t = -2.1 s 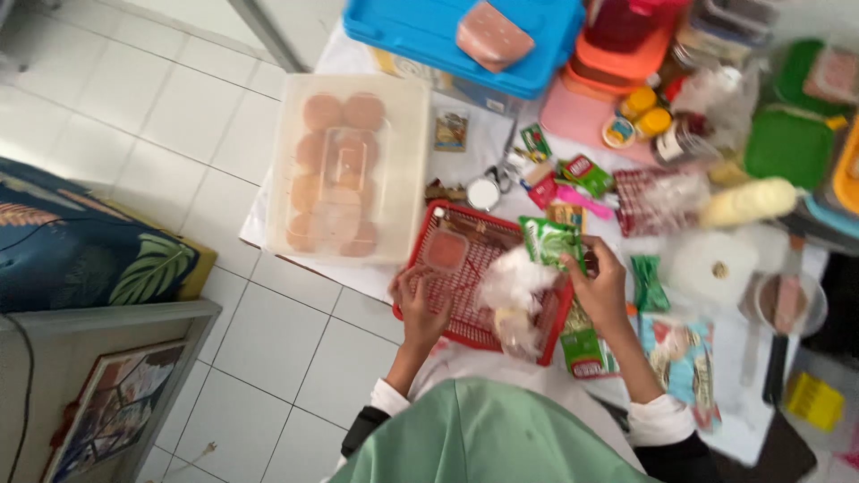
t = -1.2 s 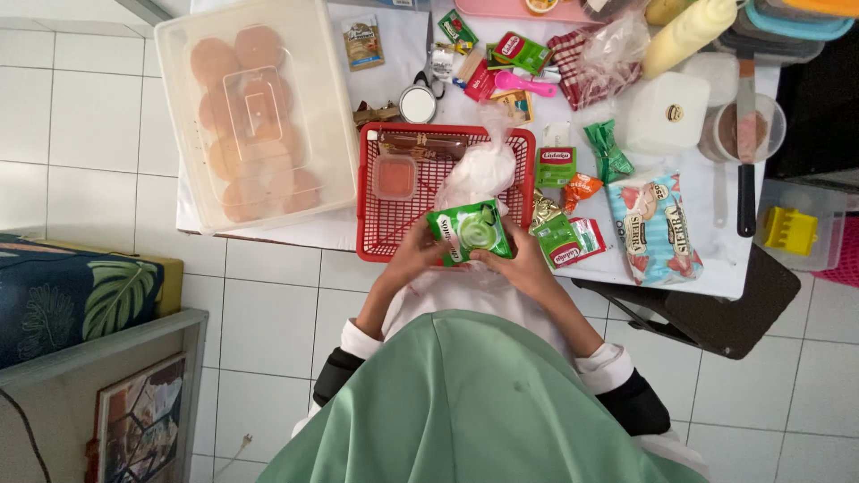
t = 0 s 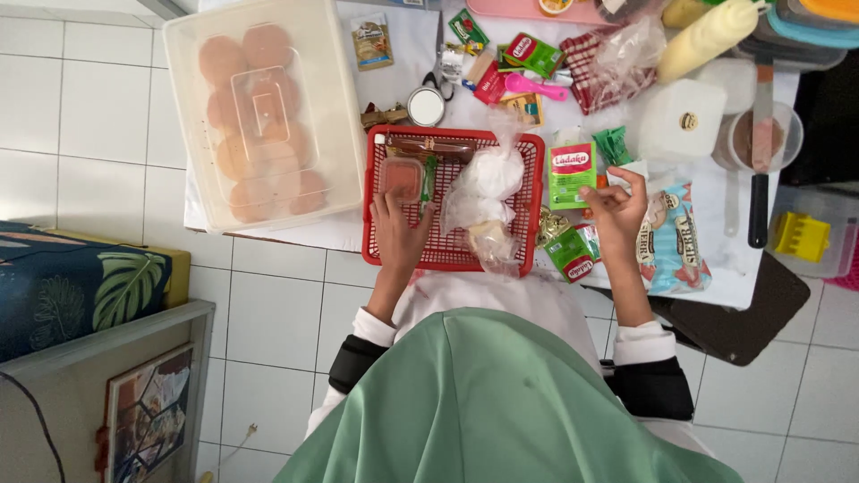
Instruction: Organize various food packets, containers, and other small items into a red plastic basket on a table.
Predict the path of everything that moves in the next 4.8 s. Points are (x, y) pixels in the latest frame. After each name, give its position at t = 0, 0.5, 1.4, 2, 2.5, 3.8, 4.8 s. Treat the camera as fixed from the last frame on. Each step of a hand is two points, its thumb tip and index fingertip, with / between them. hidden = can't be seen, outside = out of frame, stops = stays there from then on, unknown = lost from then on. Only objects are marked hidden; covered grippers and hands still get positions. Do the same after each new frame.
green Ladaku pepper sachet: (572, 174) (471, 198) (427, 179) (431, 181) (431, 181) hidden hidden
green Ladaku pepper sachet: (570, 255) (551, 257) (557, 243) (524, 181) (435, 189) stops
red-bordered seasoning sachet: (589, 241) (589, 241) (589, 241) (589, 241) (589, 241) (567, 250) (448, 171)
left hand: (430, 206)/(401, 189) (464, 213)/(457, 182) (418, 179)/(421, 160) (417, 169)/(417, 125) (405, 202)/(391, 168) (484, 230)/(497, 212) (479, 231)/(483, 210)
right hand: (584, 190)/(611, 170) (541, 244)/(559, 214) (575, 241)/(572, 229) (543, 178)/(543, 169) (465, 176)/(445, 178) (571, 251)/(582, 235) (444, 178)/(447, 153)

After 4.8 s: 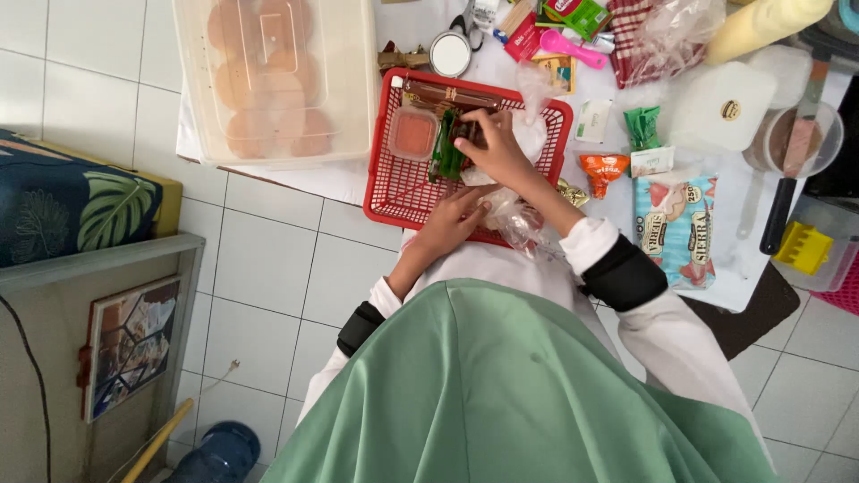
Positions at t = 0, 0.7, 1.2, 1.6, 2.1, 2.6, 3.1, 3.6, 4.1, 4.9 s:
orange packet: (603, 170) (602, 165) (537, 139) (458, 166) (459, 153) (480, 147) (443, 155) (461, 139) (479, 142) (479, 142)
shiny gold foil packet: (572, 193) (572, 193) (572, 193) (572, 193) (572, 193) (572, 193) (572, 193) (572, 193) (572, 193) (544, 144)
clear bag of pale food: (507, 212) (508, 201) (503, 193) (502, 216) (496, 208) (495, 199) (511, 206) stops
left hand: (488, 205)/(496, 184) (488, 203)/(486, 169) (487, 215)/(496, 183) (481, 216)/(474, 188) (473, 204)/(444, 168) (467, 198)/(441, 160) (460, 196)/(440, 165) (445, 195)/(433, 169) (438, 180)/(419, 150) (495, 185)/(496, 158)
right hand: (459, 144)/(466, 117) (586, 185)/(606, 151) (541, 153)/(559, 123) (461, 177)/(466, 146) (460, 164)/(463, 138) (481, 157)/(481, 130) (452, 165)/(432, 148) (475, 160)/(462, 155) (573, 176)/(591, 152) (544, 158)/(561, 147)

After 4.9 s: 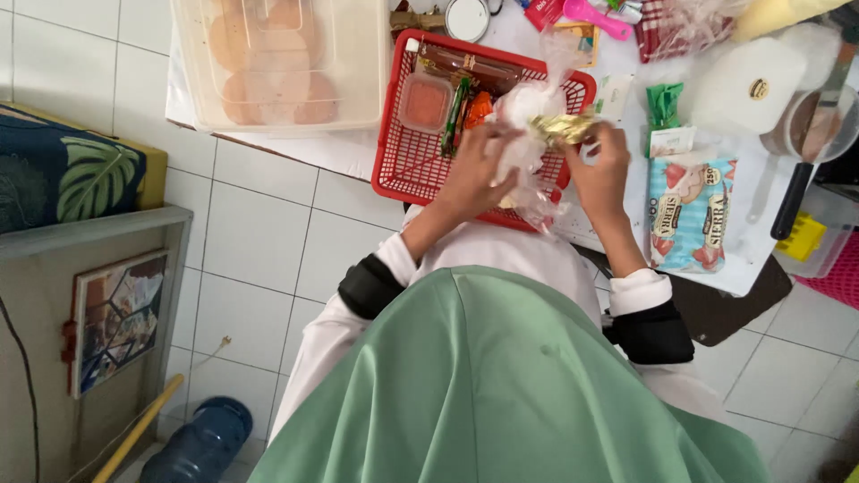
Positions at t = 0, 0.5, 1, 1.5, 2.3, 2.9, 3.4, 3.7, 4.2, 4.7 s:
bunch of green seasoning sachets: outside outside outside outside outside outside outside outside (712, 34) (513, 134)
tan and blue sachet: hidden hidden outside outside outside hidden hidden hidden outside (406, 102)
crumpled brown-gold packet: (416, 20) (416, 20) (416, 20) (416, 20) (416, 20) outside (458, 13) (466, 11) outside (438, 128)
left hand: (512, 171)/(515, 142) (599, 291)/(643, 286) (732, 296)/(748, 294) outside outside (446, 53)/(459, 9) (439, 55)/(454, 12) (452, 54)/(457, 1) outside (414, 119)/(380, 86)
right hand: (563, 143)/(582, 132) (622, 111)/(621, 99) (596, 27)/outside outside outside outside outside outside (709, 50)/(748, 33) (513, 131)/(522, 96)

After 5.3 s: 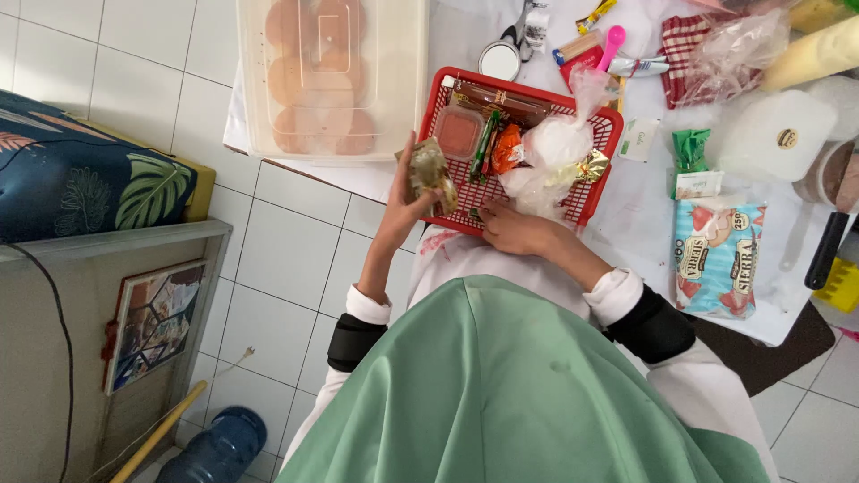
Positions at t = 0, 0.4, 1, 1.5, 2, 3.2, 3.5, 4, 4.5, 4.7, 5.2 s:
tan and blue sachet: (427, 166) (490, 184) (490, 214) (486, 217) hidden (473, 205) stops
crumpled brown-gold packet: (442, 192) (491, 197) hidden hidden hidden hidden hidden hidden hidden hidden hidden
small white sachet: (639, 140) (639, 140) (633, 133) (611, 84) (599, 89) (676, 123) (499, 170) hidden hidden hidden hidden
yellow-brown sachet: (611, 93) (611, 93) (611, 93) hidden hidden (682, 92) (503, 163) (475, 182) stops
pinkish-red sachet: (582, 64) (582, 64) (582, 64) (582, 64) (582, 64) (582, 64) (582, 64) (582, 64) (582, 64) (586, 61) (602, 71)
left hand: (435, 195)/(412, 131) (487, 211)/(482, 162) (476, 217)/(499, 192) (487, 226)/(500, 192) (477, 222)/(487, 193) (466, 214)/(486, 187) (463, 207)/(474, 192) (461, 202)/(458, 178) (463, 206)/(478, 183) (463, 200)/(477, 169) (463, 195)/(462, 186)
right hand: (491, 235)/(484, 219) (508, 242)/(497, 233) (622, 146)/(651, 120) (607, 96)/(608, 82) (586, 88)/(605, 75) (688, 108)/(704, 102) (504, 169)/(508, 155) (490, 195)/(486, 175) (617, 88)/(618, 74) (591, 74)/(592, 54) (601, 78)/(616, 60)

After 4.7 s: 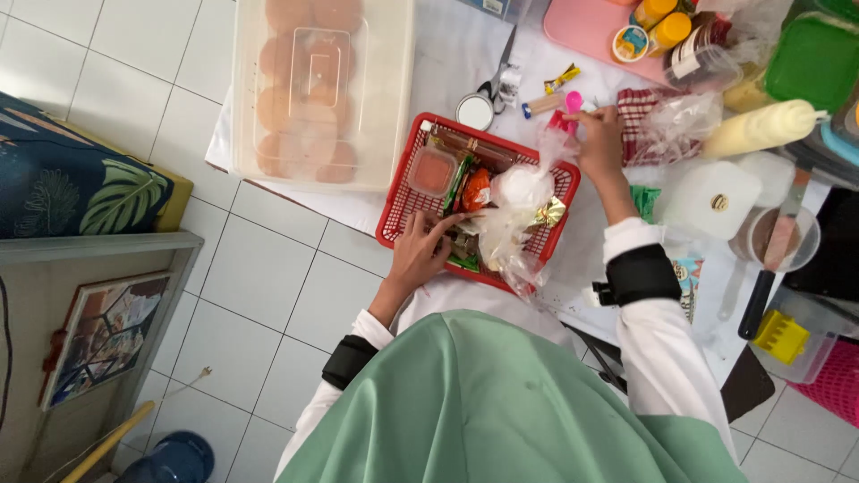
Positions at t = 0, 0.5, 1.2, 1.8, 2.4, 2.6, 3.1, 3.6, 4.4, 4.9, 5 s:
tan and blue sachet: (463, 247) (463, 247) (463, 247) (463, 247) (463, 247) (463, 247) (463, 247) (463, 247) (412, 216) (405, 204) (405, 208)
yellow-brown sachet: (463, 221) (459, 224) (454, 224) (449, 224) (449, 224) (449, 224) (451, 225) (451, 224) (453, 222) (456, 236) (457, 239)
pinkish-red sachet: (561, 122) (577, 128) (501, 226) (451, 260) (455, 267) (448, 256) (407, 227) (402, 226) (392, 221) (384, 211) (383, 210)
left hand: (447, 240)/(461, 213) (446, 235)/(445, 227) (459, 229)/(452, 225) (433, 231)/(429, 212) (466, 278)/(452, 248) (448, 256)/(450, 244) (397, 219)/(401, 210) (388, 205)/(396, 200) (396, 221)/(386, 205) (397, 210)/(377, 200) (404, 213)/(380, 191)
right hand: (565, 134)/(566, 117) (574, 137)/(587, 123) (506, 226)/(511, 209) (472, 258)/(465, 246) (472, 255)/(465, 249) (467, 248)/(465, 237) (463, 246)/(462, 224) (468, 239)/(464, 222) (469, 237)/(463, 223) (467, 247)/(474, 234) (469, 251)/(471, 238)

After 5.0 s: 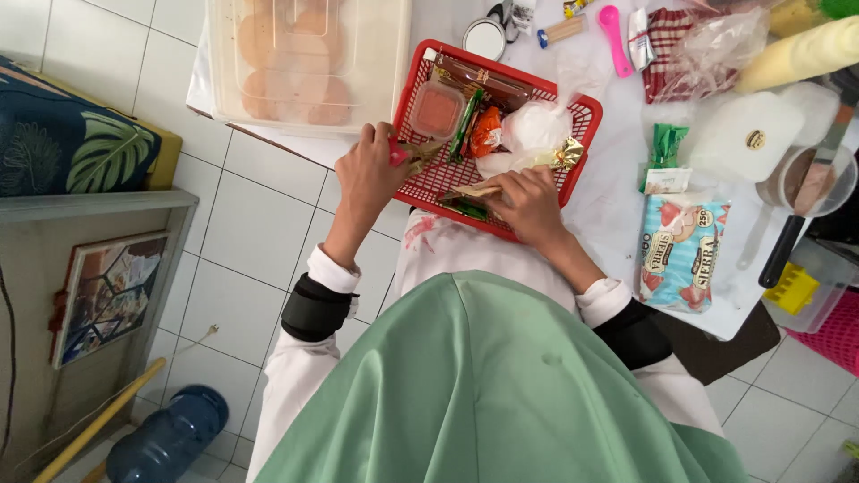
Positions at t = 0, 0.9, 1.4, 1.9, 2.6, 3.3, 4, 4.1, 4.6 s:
green matcha drink packet: (466, 122) (467, 117) (464, 166) (439, 129) (383, 139) (412, 137) (414, 139) (415, 138) (408, 129)
red-bordered seasoning sachet: hidden (469, 139) (453, 144) (436, 149) (400, 154) (420, 149) stops
small white sachet: hidden (514, 152) (521, 152) (527, 131) hidden hidden hidden hidden hidden
yellow-brown sachet: (474, 190) (561, 143) (570, 134) (542, 123) (518, 126) (518, 126) (518, 126) (518, 126) (511, 133)
pinkish-red sachet: (397, 153) (444, 154) (421, 156) (395, 160) (403, 170) (409, 179) (411, 181) (408, 175) (414, 174)
small clear tub of red powder: (438, 110) (438, 110) (438, 110) (438, 110) (438, 110) (448, 111) (454, 104) (455, 104) (450, 110)
left hand: (417, 162)/(390, 137) (461, 157)/(446, 134) (435, 188)/(444, 165) (417, 162)/(414, 138) (382, 169)/(371, 157) (416, 173)/(402, 156) (416, 183)/(405, 159) (414, 180)/(397, 152) (425, 172)/(416, 151)
right hand: (488, 203)/(490, 189) (555, 156)/(566, 146) (562, 147)/(574, 136) (539, 151)/(556, 121) (479, 181)/(475, 164) (462, 148)/(452, 113) (437, 132)/(434, 110) (439, 141)/(430, 109) (515, 138)/(534, 109)

